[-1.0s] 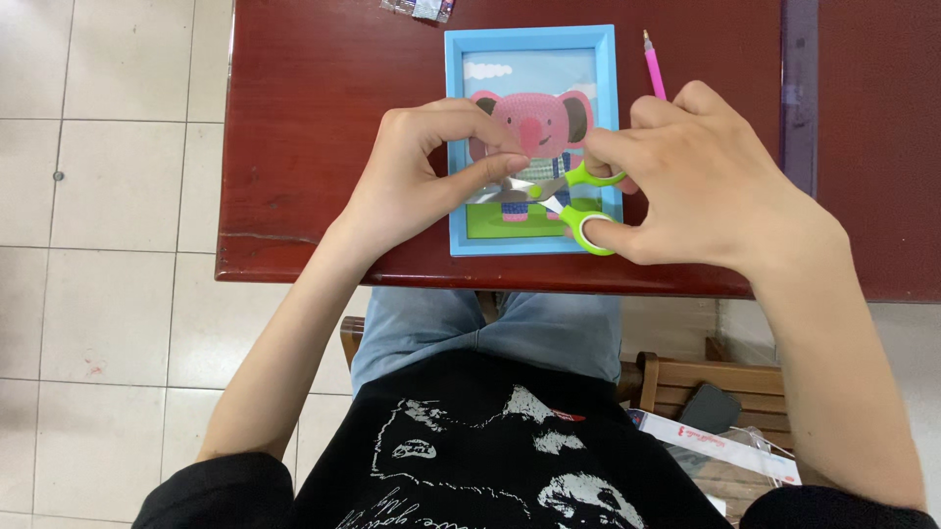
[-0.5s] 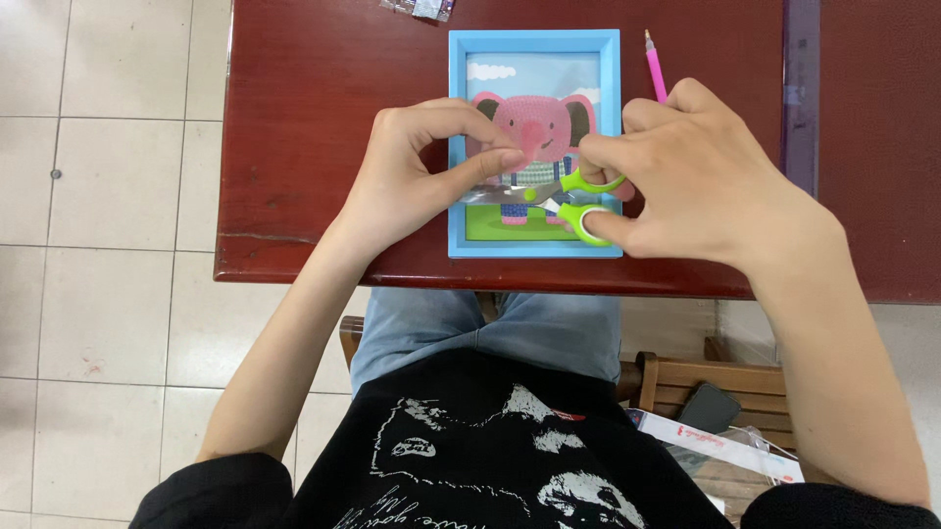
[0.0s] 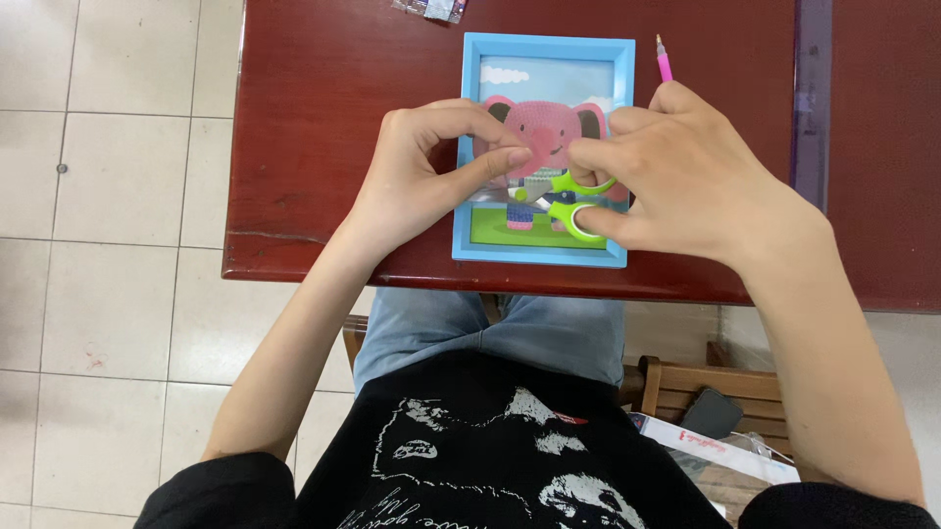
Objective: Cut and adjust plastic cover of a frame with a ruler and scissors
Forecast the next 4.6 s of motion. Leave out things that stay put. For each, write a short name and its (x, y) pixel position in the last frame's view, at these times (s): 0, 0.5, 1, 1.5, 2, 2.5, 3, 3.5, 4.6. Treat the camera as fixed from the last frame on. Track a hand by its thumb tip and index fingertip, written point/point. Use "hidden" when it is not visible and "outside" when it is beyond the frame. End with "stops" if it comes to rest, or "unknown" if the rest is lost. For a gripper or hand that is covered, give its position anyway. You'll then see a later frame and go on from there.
green-handled scissors: (529, 194) (537, 196) (755, 138) (826, 174) (592, 218) (605, 218) (591, 218) (581, 209) (736, 146)
clear plastic strip: (497, 184) (496, 51) (424, 99) stops
left hand: (528, 155)/(520, 162) (471, 104)/(469, 106) (376, 149)/(365, 106) (477, 201)/(468, 184) (496, 181)/(495, 184) (492, 221)/(492, 199) (512, 225)/(511, 214) (509, 225)/(510, 211) (498, 210)/(530, 211)
right hand: (583, 210)/(597, 188) (596, 222)/(604, 196) (712, 197)/(749, 201) (727, 214)/(730, 185) (621, 215)/(626, 181) (641, 217)/(641, 182) (634, 227)/(633, 190) (619, 216)/(617, 180) (665, 179)/(709, 163)

